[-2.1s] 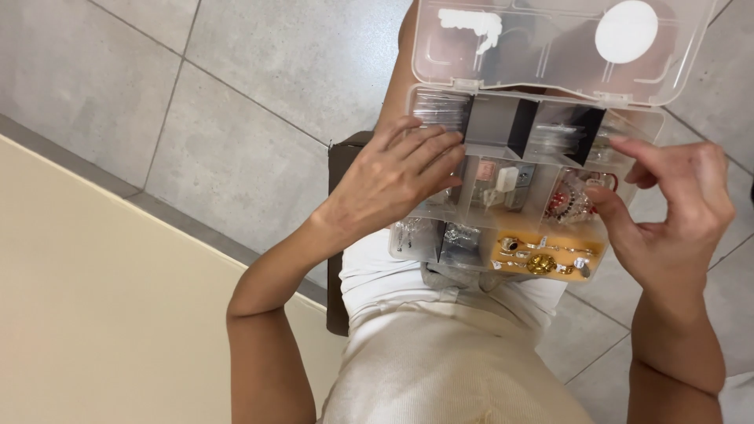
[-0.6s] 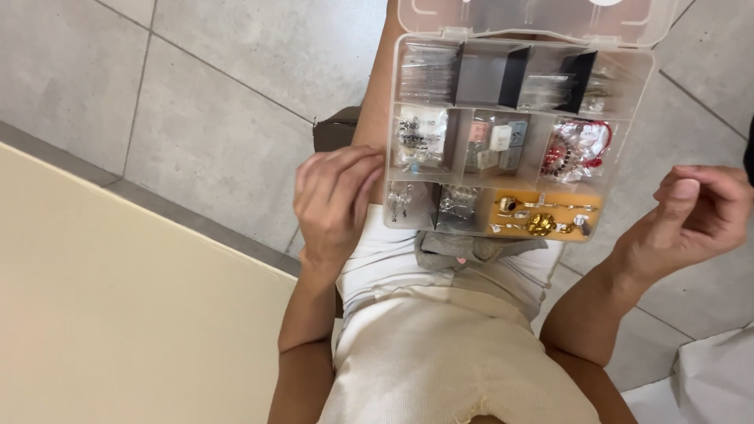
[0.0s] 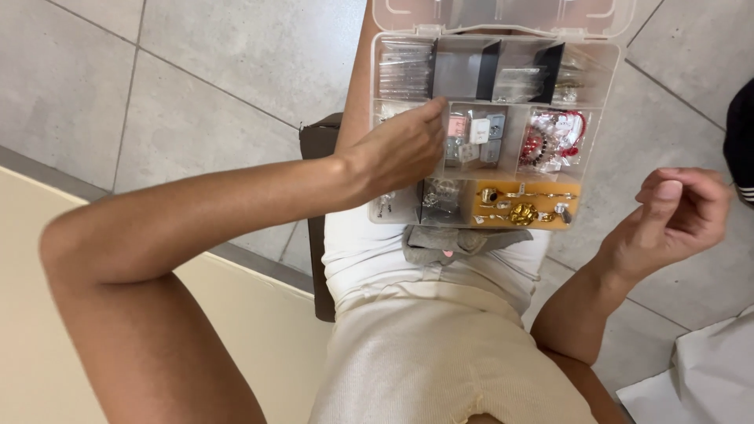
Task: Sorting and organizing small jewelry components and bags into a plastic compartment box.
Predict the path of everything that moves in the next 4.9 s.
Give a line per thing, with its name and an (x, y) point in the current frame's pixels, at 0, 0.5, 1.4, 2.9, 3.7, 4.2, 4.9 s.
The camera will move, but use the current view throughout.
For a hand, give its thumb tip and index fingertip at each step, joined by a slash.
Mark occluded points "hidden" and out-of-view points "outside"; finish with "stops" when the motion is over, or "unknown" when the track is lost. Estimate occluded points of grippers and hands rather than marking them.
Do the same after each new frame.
stack of small jewelry bags with white card: (395, 112) (412, 120) (456, 142) (457, 213) (325, 152) (342, 142) (406, 113)
small clear bag with round cream pendant: hidden hidden hidden (575, 129) outside (429, 6) (419, 8)
left hand: (408, 159)/(435, 128) (381, 146)/(421, 141) (448, 143)/(441, 116) (469, 219)/(508, 155) (324, 156)/(330, 121) (338, 138)/(343, 111) (398, 101)/(416, 60)
right hand: (674, 178)/(669, 178) (665, 175)/(658, 177) (484, 166)/(499, 122) (584, 142)/(595, 149) outside outside (464, 112)/(485, 93)

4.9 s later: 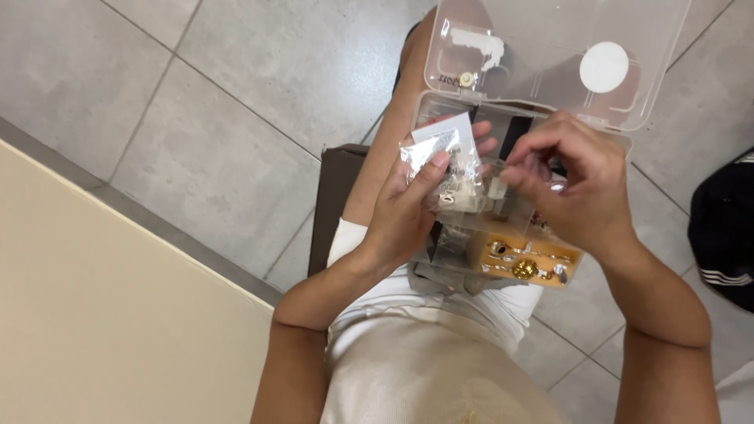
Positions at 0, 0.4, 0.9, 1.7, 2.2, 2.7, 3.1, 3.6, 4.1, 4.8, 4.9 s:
stack of small jewelry bags with white card: (445, 163) (475, 166) (488, 184) (403, 174) (411, 172) (446, 164) (459, 170) (448, 167) (452, 163) (413, 161) (411, 162)
small clear bag with silver charm: hidden hidden (483, 176) (513, 73) (509, 77) stops
small clear bag with handwritten code: hidden hidden hidden hidden hidden hidden (463, 158) (448, 148) (457, 127) outside (480, 0)
left hand: (445, 152)/(461, 120) (490, 188)/(491, 123) (491, 198)/(503, 146) (401, 181)/(403, 139) (410, 177)/(417, 139) (448, 192)/(456, 133) (459, 184)/(464, 135) (451, 184)/(461, 135) (443, 178)/(462, 135) (413, 175)/(425, 144) (412, 176)/(423, 146)
right hand: (495, 171)/(516, 158) (478, 185)/(515, 171) (494, 171)/(508, 143) (539, 54)/(546, 50) (528, 62)/(539, 58) (540, 74)/(561, 61) (487, 176)/(497, 149) (518, 122)/(511, 129) (465, 130)/(471, 106) outside outside

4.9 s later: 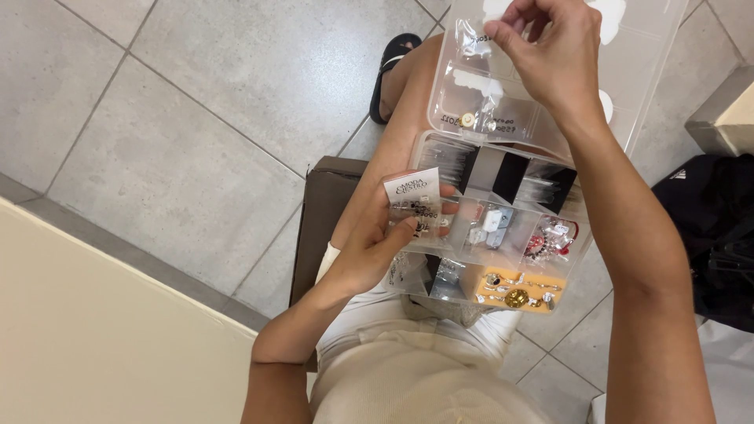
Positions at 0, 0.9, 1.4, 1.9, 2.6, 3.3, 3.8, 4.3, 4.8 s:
stack of small jewelry bags with white card: (413, 203) (463, 198) (457, 199) (455, 200) (429, 207) (463, 200) (467, 205) (456, 195) (465, 203)
small clear bag with dark charm marked 7000: hidden (486, 210) (504, 198) (501, 210) (513, 55) (510, 64) stops
small clear bag with cross pendant: hidden hidden hidden hidden hidden (493, 215) (518, 208) (508, 231) (521, 218)
left hand: (414, 217)/(425, 187) (475, 225)/(469, 177) (485, 225)/(469, 183) (493, 224)/(470, 188) (440, 227)/(432, 182) (485, 219)/(473, 176) (497, 225)/(479, 186) (492, 213)/(469, 174) (493, 226)/(475, 188)
right hand: (483, 22)/(503, 26) (491, 222)/(516, 187) (523, 199)/(526, 188) (520, 229)/(534, 196) (531, 38)/(541, 44) (518, 191)/(522, 175) (532, 204)/(537, 201) (519, 228)/(520, 213) (524, 226)/(528, 243)

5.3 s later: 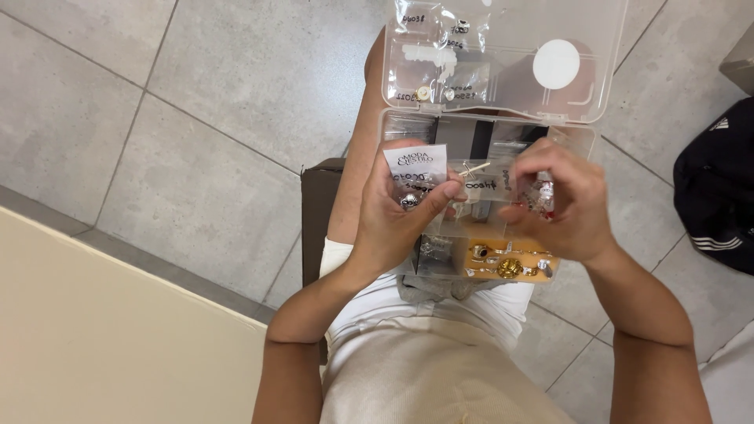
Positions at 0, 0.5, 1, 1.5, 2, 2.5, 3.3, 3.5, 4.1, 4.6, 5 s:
stack of small jewelry bags with white card: (416, 175) (415, 179) (411, 184) (433, 170) (431, 176) (430, 176) (407, 167) (412, 168) (429, 168) (448, 174) (442, 176)
small clear bag with cross pendant: (483, 181) (535, 21) (517, 43) stops
small clear bag with pale charm marked $2500: hidden hidden hidden (462, 189) (477, 191) (470, 188) (522, 84) (516, 84) (507, 89) stops
small clear bag marked DC070: hidden hidden hidden hidden hidden hidden (409, 181) (415, 181) (430, 183) (468, 186) (486, 185)
left hand: (454, 187)/(427, 151) (429, 195)/(423, 162) (420, 208)/(418, 169) (445, 190)/(444, 156) (456, 194)/(442, 156) (455, 191)/(436, 152) (410, 178)/(414, 157) (412, 186)/(418, 158) (426, 191)/(437, 157) (455, 188)/(454, 154) (461, 189)/(454, 152)
right hand: (499, 211)/(507, 179) (551, 11)/outside (519, 17)/(527, 18) (513, 126)/(520, 109) (493, 184)/(502, 179) (481, 201)/(489, 195) (550, 79)/(552, 78) (540, 70)/(543, 74) (524, 85)/(553, 77) (498, 172)/(493, 170) (500, 182)/(509, 181)

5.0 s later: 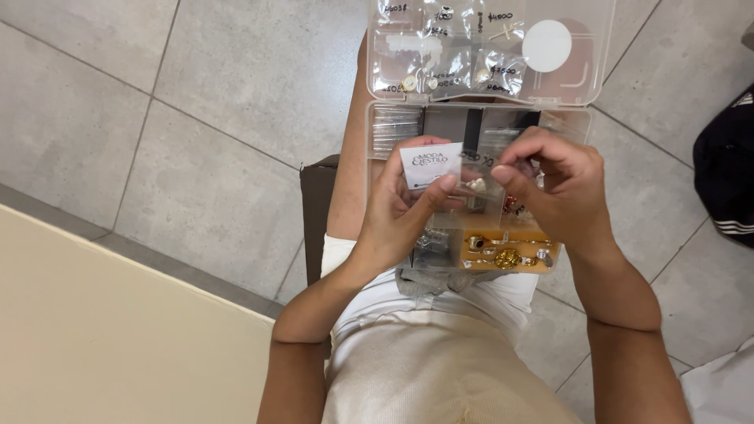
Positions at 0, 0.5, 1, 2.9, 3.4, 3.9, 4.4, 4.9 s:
stack of small jewelry bags with white card: (431, 167) (417, 161) (415, 160) hidden hidden hidden hidden hidden
small clear bag marked DC070: (478, 174) (591, 76) (577, 80) (560, 81) stops
left hand: (450, 179)/(444, 142) (432, 177)/(431, 152) (428, 174)/(429, 152) (331, 180)/(338, 154) (371, 177)/(382, 180) (399, 186)/(410, 166) (416, 187)/(414, 167) (411, 189)/(421, 166)
right hand: (492, 170)/(501, 169) (615, 68)/(620, 60) (571, 65)/(585, 64) unknown

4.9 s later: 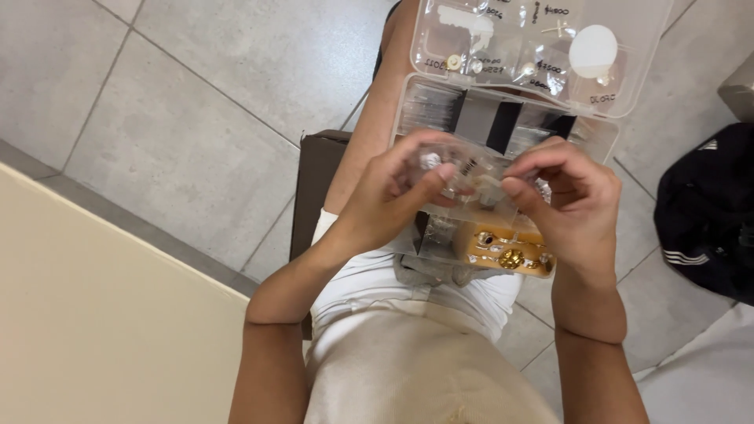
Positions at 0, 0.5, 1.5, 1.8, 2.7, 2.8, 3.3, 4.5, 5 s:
bunch of clear bags with small charms: (454, 173) (423, 172) (456, 195) (473, 192) (489, 185) (482, 185) (460, 180) (451, 150) (459, 160)
small clear bag with gold charm: (501, 188) (644, 85) (604, 47) stops
small clear labeled bag with yellowish piece: hidden hidden hidden hidden (522, 191) (545, 160) outside hidden hidden
left hand: (450, 171)/(460, 149) (429, 171)/(439, 163) (455, 198)/(457, 179) (471, 196)/(475, 175) (486, 190)/(498, 170) (476, 189)/(490, 170) (449, 187)/(457, 166) (444, 169)/(457, 128) (447, 169)/(454, 144)
right hand: (504, 177)/(516, 172) (662, 77)/(665, 75) (592, 86)/(610, 56) (584, 85)/(603, 58) (529, 187)/(540, 179) (573, 162)/(577, 156) (727, 0)/(730, 9) outside (495, 144)/(500, 135)

